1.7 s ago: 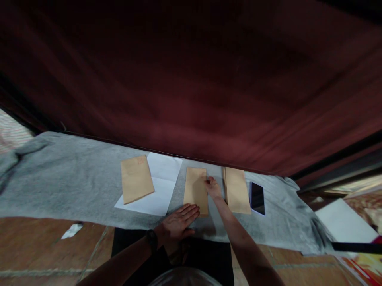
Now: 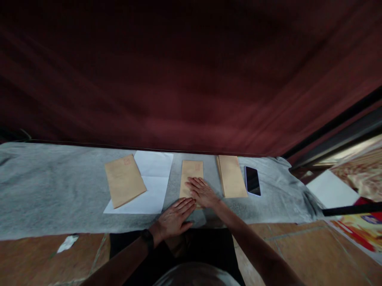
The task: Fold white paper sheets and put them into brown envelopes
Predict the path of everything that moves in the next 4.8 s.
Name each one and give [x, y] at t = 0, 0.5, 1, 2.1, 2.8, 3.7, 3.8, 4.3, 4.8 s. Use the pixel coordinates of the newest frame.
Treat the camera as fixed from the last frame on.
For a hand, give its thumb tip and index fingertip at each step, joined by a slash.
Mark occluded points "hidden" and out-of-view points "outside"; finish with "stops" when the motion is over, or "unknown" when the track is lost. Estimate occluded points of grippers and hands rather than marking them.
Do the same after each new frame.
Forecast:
left hand: [191, 225]/[197, 207] [191, 225]/[197, 207] [190, 217]/[196, 206] [202, 183]/[204, 175] [191, 211]/[195, 200] [187, 207]/[190, 202] [187, 208]/[190, 201] [184, 216]/[195, 206] [185, 217]/[195, 208]
right hand: [191, 193]/[185, 184] [188, 195]/[183, 186] [201, 212]/[196, 202] [204, 209]/[199, 204] [204, 208]/[199, 205] stops

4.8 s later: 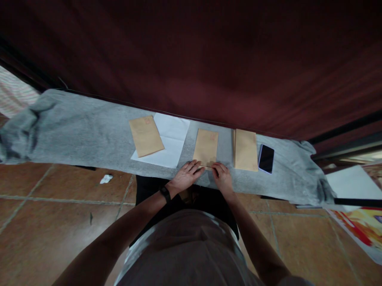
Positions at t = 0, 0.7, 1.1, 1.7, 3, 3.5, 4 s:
left hand: [195, 176]/[205, 170] [196, 171]/[197, 164] [196, 163]/[194, 152] [204, 164]/[201, 153] [212, 147]/[215, 140] [206, 176]/[211, 164] [203, 185]/[208, 171]
right hand: [213, 169]/[210, 166] [208, 177]/[210, 166] [205, 172]/[209, 165] [210, 163]/[205, 165] [206, 176]/[205, 165] [209, 176]/[206, 167] [208, 159]/[205, 151]

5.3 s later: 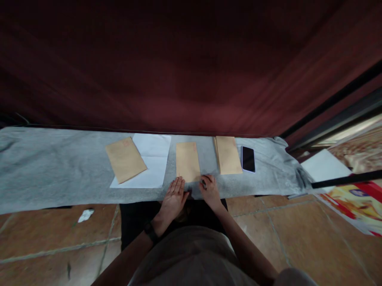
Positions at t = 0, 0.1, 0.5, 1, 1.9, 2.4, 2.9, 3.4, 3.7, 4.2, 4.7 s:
brown envelope: [187, 161] [188, 161] [188, 160] [212, 148] [230, 154] stops
brown envelope: [126, 159] [126, 159] [126, 159] [126, 159] [126, 159] [125, 158] [122, 159] [115, 163] [108, 167] stops
white paper sheet: [147, 160] [147, 160] [147, 160] [147, 160] [147, 160] [147, 160] [147, 160] [140, 160] [160, 161] [180, 165] [180, 165]
left hand: [187, 193]/[185, 181] [187, 193]/[185, 181] [188, 195]/[188, 183] [184, 199]/[187, 185] [179, 196]/[180, 182] [131, 169]/[111, 165] [110, 164]/[102, 164] [105, 174]/[98, 172] [95, 177]/[88, 174] [150, 165]/[150, 163] [169, 150]/[168, 149]
right hand: [202, 183]/[200, 179] [201, 182]/[200, 179] [194, 181]/[195, 182] [223, 169]/[224, 172] [239, 169]/[239, 174] [213, 178]/[214, 180] [158, 169]/[161, 172] [154, 167]/[156, 170] [176, 164]/[179, 166] [198, 175]/[201, 175] [204, 170]/[204, 167]

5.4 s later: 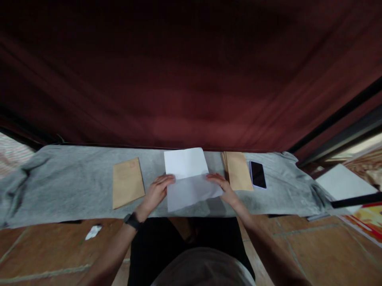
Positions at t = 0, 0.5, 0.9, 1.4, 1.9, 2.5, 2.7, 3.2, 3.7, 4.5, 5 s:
white paper sheet: [189, 177] [189, 189] [188, 191] [189, 190] [190, 184] [191, 185] stops
left hand: [166, 187]/[176, 185] [171, 189]/[180, 183] [201, 182]/[204, 174] [174, 208]/[178, 192] [173, 213]/[186, 204] [167, 215]/[185, 205] [167, 215]/[185, 205] [175, 215]/[185, 206] [202, 187]/[205, 180] [202, 189]/[206, 180] [161, 214]/[176, 203]
right hand: [209, 189]/[206, 182] [211, 209]/[201, 197] [213, 212]/[200, 199] [212, 212]/[200, 201] [214, 193]/[203, 185] [196, 171]/[194, 164] [198, 171]/[196, 164] [219, 213]/[208, 198] [208, 220]/[200, 205] [206, 221]/[200, 205] [209, 217]/[201, 205]

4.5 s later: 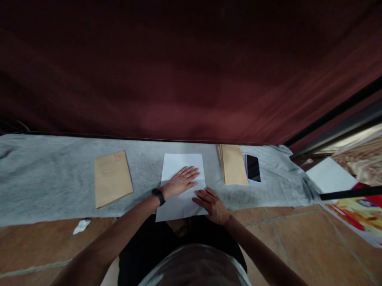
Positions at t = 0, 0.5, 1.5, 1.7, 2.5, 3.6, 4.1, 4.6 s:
white paper sheet: [183, 184] [184, 183] [186, 177] [185, 175] [185, 178] [186, 173] stops
left hand: [195, 184]/[199, 175] [150, 213]/[167, 201] [166, 186]/[165, 189] [165, 182]/[163, 187] [167, 194]/[169, 194] [170, 176]/[167, 178] stops
right hand: [199, 217]/[193, 201] [202, 213]/[194, 201] [205, 186]/[202, 187] [204, 181]/[201, 183] [204, 194]/[199, 190] [203, 178]/[206, 173] [203, 177]/[205, 169] [188, 180]/[190, 169]

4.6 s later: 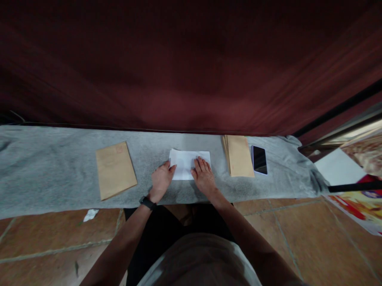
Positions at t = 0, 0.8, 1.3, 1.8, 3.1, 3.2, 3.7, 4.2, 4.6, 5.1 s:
left hand: [174, 167]/[170, 167] [174, 166]/[167, 163] [191, 172]/[190, 162] [190, 173]/[189, 162] [190, 164]/[189, 155] [185, 168]/[183, 158] [183, 177]/[184, 166] [185, 177]/[185, 165] [185, 177]/[185, 165] [202, 168]/[202, 159]
right hand: [192, 171]/[194, 160] [193, 172]/[196, 161] [195, 171]/[196, 161] [191, 163]/[192, 154] [199, 174]/[199, 163] [199, 174]/[199, 163] [185, 172]/[185, 163] [196, 162]/[198, 152] [196, 173]/[197, 162] [201, 178]/[200, 168]

